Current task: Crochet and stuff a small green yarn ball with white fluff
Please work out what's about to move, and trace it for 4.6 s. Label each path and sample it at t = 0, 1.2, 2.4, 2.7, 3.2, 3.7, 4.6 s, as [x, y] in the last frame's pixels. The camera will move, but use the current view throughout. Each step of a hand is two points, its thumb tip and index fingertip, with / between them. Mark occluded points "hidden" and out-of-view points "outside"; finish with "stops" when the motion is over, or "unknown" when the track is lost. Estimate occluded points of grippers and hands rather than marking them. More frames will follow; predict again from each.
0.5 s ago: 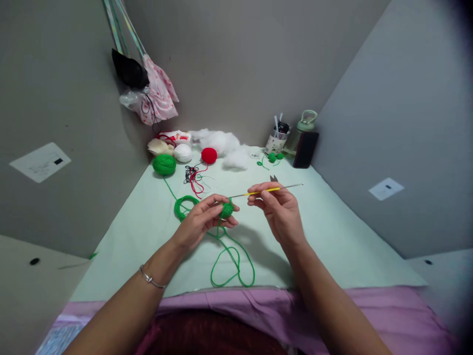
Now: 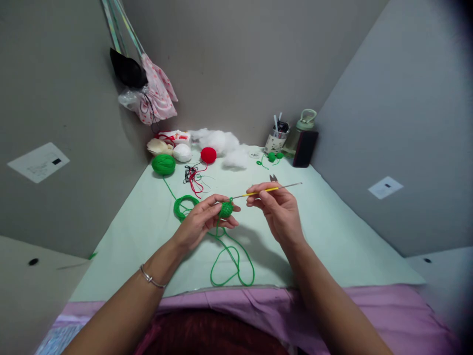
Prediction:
small green crocheted ball: [226, 209] [250, 224] [247, 227] [243, 230] [244, 234] [243, 236] [240, 242]
yellow-handled crochet hook: [264, 191] [271, 225] [273, 234] [268, 236] [285, 236] [287, 242] [298, 228]
left hand: [224, 203]/[230, 202] [243, 226]/[244, 236] [240, 240]/[232, 204] [243, 240]/[228, 202] [247, 247]/[234, 206] [246, 248]/[232, 205] [240, 252]/[248, 219]
right hand: [260, 192]/[257, 192] [250, 229]/[251, 215] [255, 226]/[254, 220] [251, 227]/[251, 221] [267, 229]/[265, 224] [264, 232]/[259, 222] [277, 231]/[264, 236]

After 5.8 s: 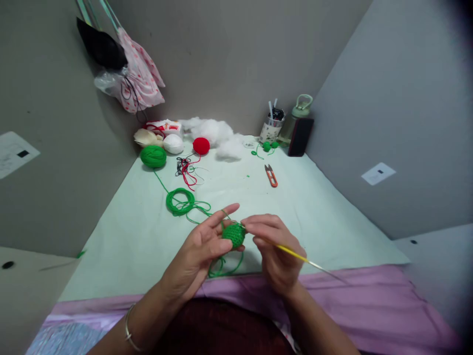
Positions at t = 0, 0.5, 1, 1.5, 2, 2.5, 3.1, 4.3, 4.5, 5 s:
yellow-handled crochet hook: [290, 251] [283, 227] [287, 219] [283, 227] [292, 221] [274, 284] [263, 273] [283, 214] [286, 219] [288, 223]
left hand: [234, 240]/[237, 206] [236, 240]/[235, 203] [232, 236]/[232, 205] [234, 239]/[224, 195] [234, 245]/[227, 198] [229, 238]/[234, 209] [236, 244]/[232, 207] [240, 248]/[239, 214] [239, 249]/[241, 218] [236, 248]/[237, 213]
right hand: [255, 238]/[246, 231] [256, 224]/[247, 224] [266, 219]/[256, 218] [260, 223]/[253, 223] [268, 224]/[255, 228] [242, 248]/[235, 241] [243, 239]/[235, 231] [265, 221]/[253, 227] [266, 227]/[252, 232] [262, 231]/[249, 234]

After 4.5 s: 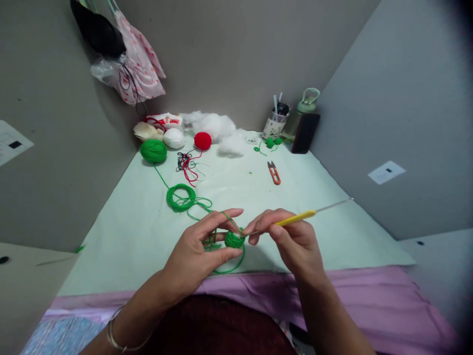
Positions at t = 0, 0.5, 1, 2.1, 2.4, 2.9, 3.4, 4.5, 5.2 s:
small green crocheted ball: [234, 241] [232, 239] [229, 240] [233, 240] [224, 244] [236, 237] [236, 239] [235, 246] [230, 246]
yellow-handled crochet hook: [293, 219] [296, 223] [289, 226] [299, 262] [300, 236] [282, 230] [284, 234] [279, 217] [280, 238]
left hand: [243, 248]/[244, 216] [239, 247]/[240, 211] [234, 247]/[241, 215] [240, 246]/[241, 207] [236, 256]/[239, 212] [234, 233]/[238, 212] [238, 243]/[238, 215] [231, 240]/[242, 217] [242, 259]/[237, 209]
right hand: [271, 226]/[257, 232] [267, 231]/[254, 233] [257, 234]/[246, 242] [258, 246]/[250, 241] [270, 237]/[262, 239] [255, 228]/[247, 227] [254, 229]/[247, 228] [269, 216]/[260, 223] [254, 239]/[246, 239]

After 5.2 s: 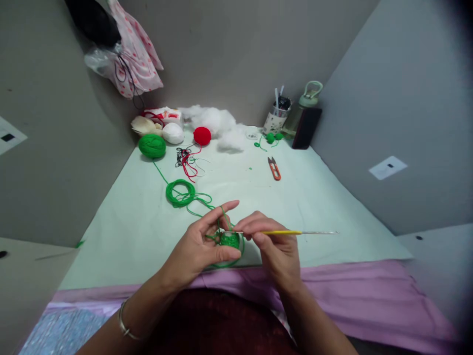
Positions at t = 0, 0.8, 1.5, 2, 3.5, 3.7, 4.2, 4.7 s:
yellow-handled crochet hook: [280, 233] [289, 241] [291, 249] [281, 216] [282, 237] [282, 227] [286, 223] [262, 295]
left hand: [241, 253]/[236, 204] [240, 248]/[235, 205] [233, 233]/[232, 202] [236, 250]/[236, 205] [236, 244]/[238, 208] [239, 247]/[235, 206] [238, 247]/[234, 209] [238, 235]/[231, 207]
right hand: [254, 234]/[245, 234] [251, 243]/[237, 244] [254, 240]/[247, 234] [266, 220]/[258, 227] [257, 231]/[248, 231] [256, 228]/[248, 229] [260, 227]/[249, 232] [238, 248]/[227, 248]

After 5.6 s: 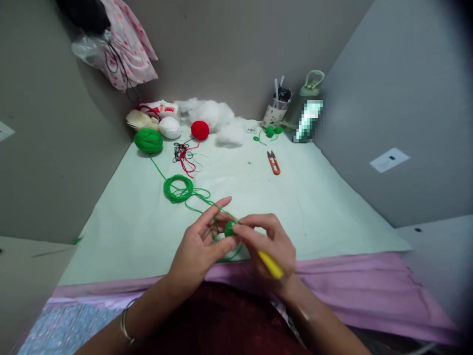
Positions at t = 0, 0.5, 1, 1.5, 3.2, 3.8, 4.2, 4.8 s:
yellow-handled crochet hook: [270, 264] [287, 215] [296, 220] [278, 226] [259, 290] [304, 257] [261, 279] [293, 223]
left hand: [240, 236]/[231, 200] [229, 227]/[239, 208] [232, 234]/[237, 207] [242, 240]/[235, 203] [236, 234]/[234, 206] [237, 238]/[226, 200] [237, 236]/[232, 204] [225, 232]/[233, 212]
right hand: [243, 237]/[236, 231] [269, 217]/[260, 221] [275, 221]/[266, 224] [250, 225]/[241, 225] [239, 249]/[232, 245] [263, 240]/[255, 237] [242, 239]/[235, 234] [270, 223]/[261, 224]

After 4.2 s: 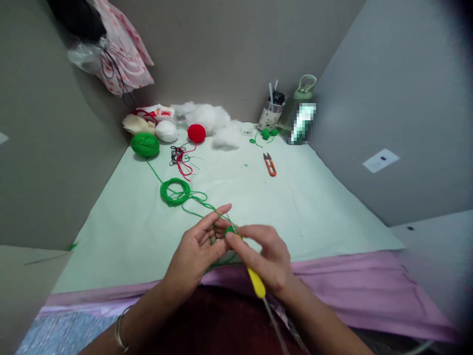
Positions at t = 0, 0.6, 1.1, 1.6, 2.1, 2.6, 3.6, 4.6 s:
small green crocheted ball: [231, 234] [221, 237] [229, 237] [227, 237] [223, 233] [225, 240] [224, 245] [220, 246]
yellow-handled crochet hook: [256, 281] [286, 224] [276, 227] [278, 216] [272, 282] [280, 267] [277, 218] [275, 218]
left hand: [232, 238]/[228, 206] [220, 234]/[229, 214] [239, 245]/[234, 211] [236, 243]/[233, 209] [232, 238]/[227, 208] [229, 238]/[234, 210] [226, 238]/[237, 214] [222, 234]/[241, 218]
right hand: [238, 241]/[230, 236] [264, 224]/[255, 225] [250, 226]/[241, 227] [258, 222]/[250, 225] [237, 248]/[226, 245] [248, 245]/[236, 238] [258, 222]/[250, 226] [261, 221]/[254, 227]

